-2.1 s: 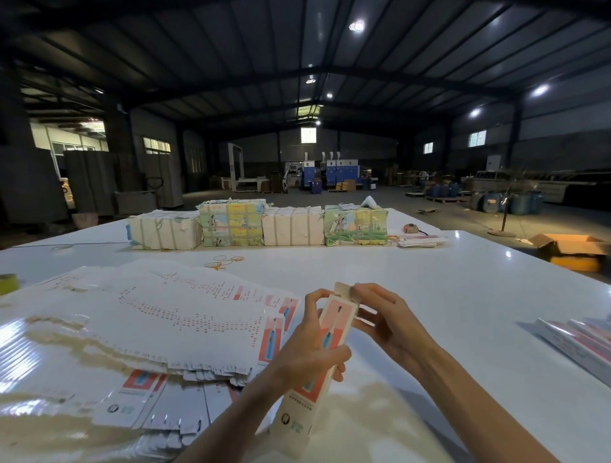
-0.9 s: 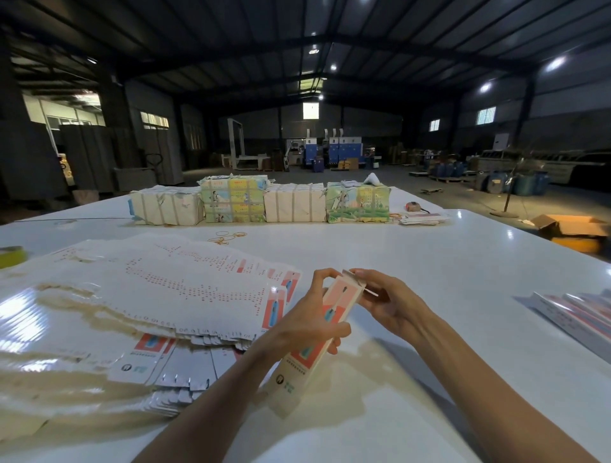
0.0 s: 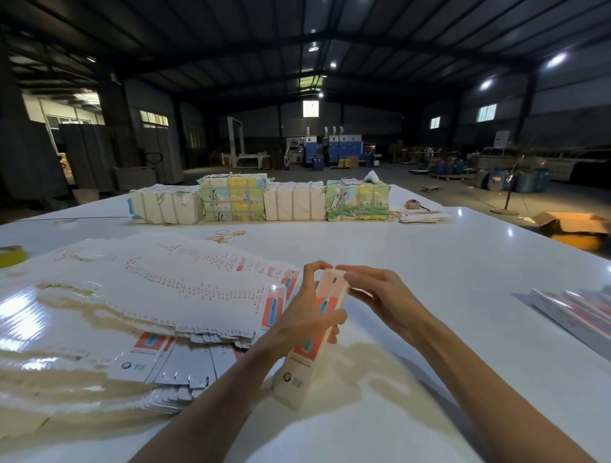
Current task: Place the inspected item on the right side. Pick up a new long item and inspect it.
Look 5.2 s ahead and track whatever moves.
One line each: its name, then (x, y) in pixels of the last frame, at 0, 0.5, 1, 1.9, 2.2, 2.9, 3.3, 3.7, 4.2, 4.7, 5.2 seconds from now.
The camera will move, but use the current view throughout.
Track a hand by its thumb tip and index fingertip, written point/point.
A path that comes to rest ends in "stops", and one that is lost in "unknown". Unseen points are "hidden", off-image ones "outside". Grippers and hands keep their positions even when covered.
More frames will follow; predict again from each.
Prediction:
long white and red toothbrush box: (311, 334) (311, 332) (309, 310) (569, 329) (562, 331) (559, 317) stops
long white and red toothbrush box: (271, 311) (271, 311) hidden hidden hidden hidden (239, 321) (237, 317) (323, 313) (313, 320) (316, 333)
left hand: (347, 312)/(330, 273) (345, 305)/(321, 267) (306, 280)/(292, 264) (282, 302)/(265, 297) (286, 296)/(271, 295) (280, 298)/(267, 292) (276, 306)/(252, 294) (262, 297)/(229, 272) (322, 271)/(328, 285) (301, 264)/(330, 285) (325, 271)/(344, 301)
right hand: (348, 275)/(336, 272) (336, 278)/(331, 270) (297, 309)/(310, 292) (537, 318)/(544, 303) (518, 312)/(533, 286) (319, 304)/(314, 311) (327, 302)/(321, 301) (331, 303)/(323, 301) (333, 272)/(341, 253) (328, 274)/(325, 266) (330, 278)/(332, 293)

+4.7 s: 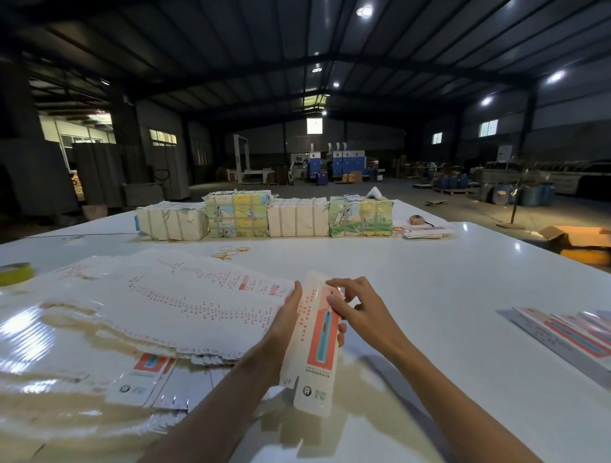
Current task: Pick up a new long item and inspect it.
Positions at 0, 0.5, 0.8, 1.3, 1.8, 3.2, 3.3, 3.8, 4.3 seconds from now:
long white and red toothbrush box: (315, 342) (317, 355) (319, 351) (323, 356) (331, 329) (327, 335) (326, 335) (317, 347) (320, 353)
left hand: (303, 283)/(332, 305) (327, 291)/(347, 321) (324, 291)/(352, 322) (348, 294)/(363, 323) (337, 297)/(348, 336) (353, 317)/(314, 263) (353, 320)/(319, 264) (347, 336)/(321, 278) (350, 332)/(330, 286)
right hand: (331, 293)/(327, 285) (332, 298)/(335, 313) (341, 290)/(334, 311) (335, 286)/(334, 312) (354, 274)/(349, 298) (336, 285)/(344, 262) (336, 285)/(342, 263) (335, 289)/(337, 285) (354, 279)/(340, 281)

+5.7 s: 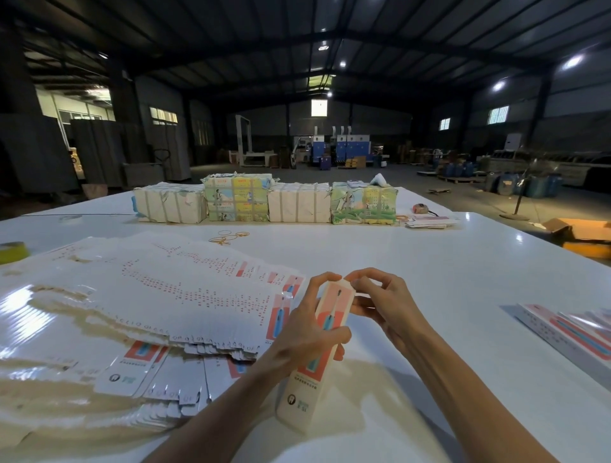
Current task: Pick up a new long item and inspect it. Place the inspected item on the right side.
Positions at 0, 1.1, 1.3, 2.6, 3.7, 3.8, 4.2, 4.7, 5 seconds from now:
long white and red toothbrush box: (318, 353) (317, 355) (329, 361) (548, 338) (540, 334) stops
long white and red toothbrush box: (277, 323) (277, 323) (277, 323) (264, 321) (329, 316) (331, 321) (332, 333) (337, 345) (337, 346)
left hand: (350, 331)/(337, 279) (352, 324)/(329, 279) (359, 321)/(332, 283) (284, 319)/(260, 301) unknown
right hand: (356, 280)/(346, 286) (342, 286)/(336, 287) (347, 285)/(339, 290) (529, 328)/(530, 316) (344, 280)/(348, 261) (345, 280)/(350, 262) (343, 287)/(346, 281) (350, 281)/(351, 301) (352, 279)/(349, 301)

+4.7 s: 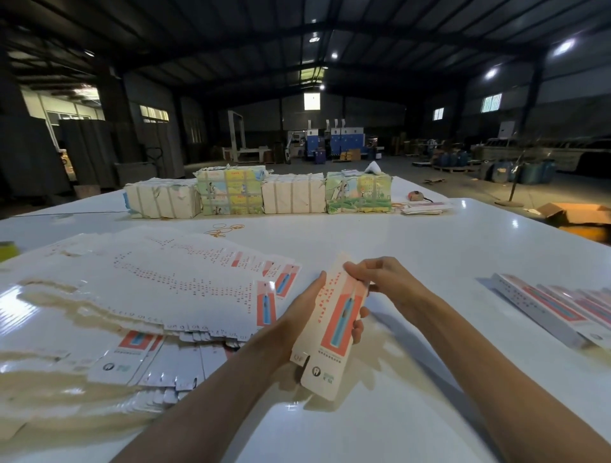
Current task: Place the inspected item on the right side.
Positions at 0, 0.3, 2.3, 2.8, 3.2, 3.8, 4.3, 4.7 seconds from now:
long white and red toothbrush box: (333, 325) (334, 325) (336, 296) (343, 297) (333, 284) (331, 303) (328, 308) (323, 323)
left hand: (329, 294)/(357, 301) (330, 291)/(362, 304) (339, 267)/(351, 303) (335, 263)/(336, 270) (360, 300)/(333, 268) (361, 288)/(332, 245) (357, 290)/(322, 235) (357, 293)/(328, 252)
right hand: (345, 263)/(347, 284) (348, 262)/(345, 284) (360, 240)/(364, 231) (350, 257)/(362, 248) (346, 250)/(354, 240) (337, 260)/(349, 234) (338, 263)/(340, 241) (331, 269)/(328, 259)

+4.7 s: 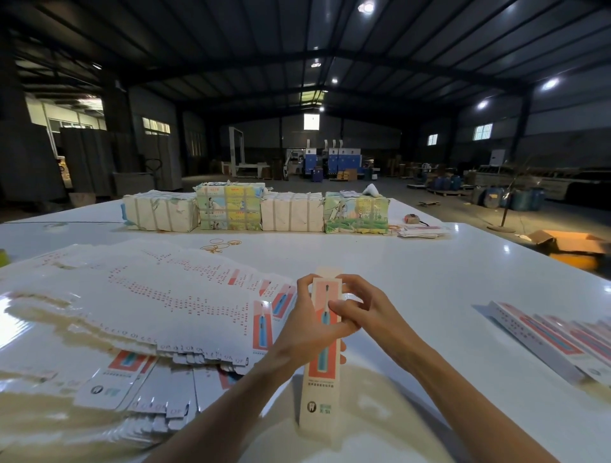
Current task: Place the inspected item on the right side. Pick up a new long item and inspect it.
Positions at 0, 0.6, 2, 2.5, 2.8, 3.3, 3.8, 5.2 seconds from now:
long white and red toothbrush box: (323, 349) (319, 360) (318, 359) (324, 362) (309, 336) (362, 326) (504, 345) (529, 345)
long white and red toothbrush box: (262, 329) (262, 329) (262, 329) (262, 329) (262, 329) (262, 329) (244, 333) (331, 353)
left hand: (357, 319)/(328, 276) (356, 335)/(339, 287) (349, 322)/(325, 277) (348, 322)/(322, 285) (313, 296)/(280, 286) (315, 299)/(306, 286) (266, 321)/(244, 309) (327, 291)/(340, 322)
right hand: (331, 293)/(328, 283) (355, 283)/(348, 281) (337, 289)/(332, 280) (338, 293)/(330, 285) (309, 309)/(321, 282) (347, 324)/(361, 302) (474, 325)/(489, 315) (335, 292)/(335, 276)

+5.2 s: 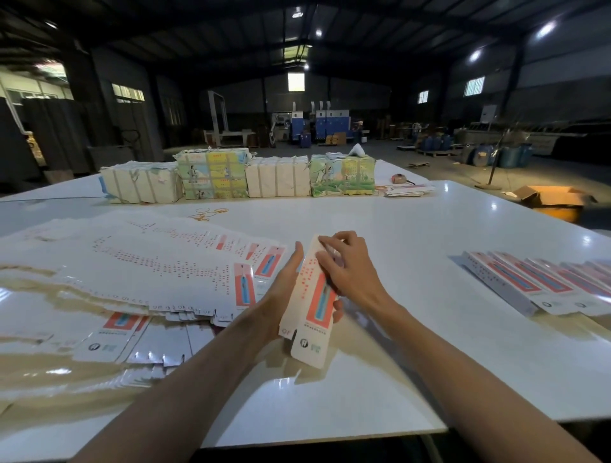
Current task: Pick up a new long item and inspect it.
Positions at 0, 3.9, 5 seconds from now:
long white and red toothbrush box: (314, 301) (302, 300) (303, 310)
left hand: (311, 247)/(324, 275) (328, 287)/(310, 248) (340, 294)/(315, 238)
right hand: (318, 248)/(319, 233) (315, 247)/(314, 241) (332, 240)/(324, 242)

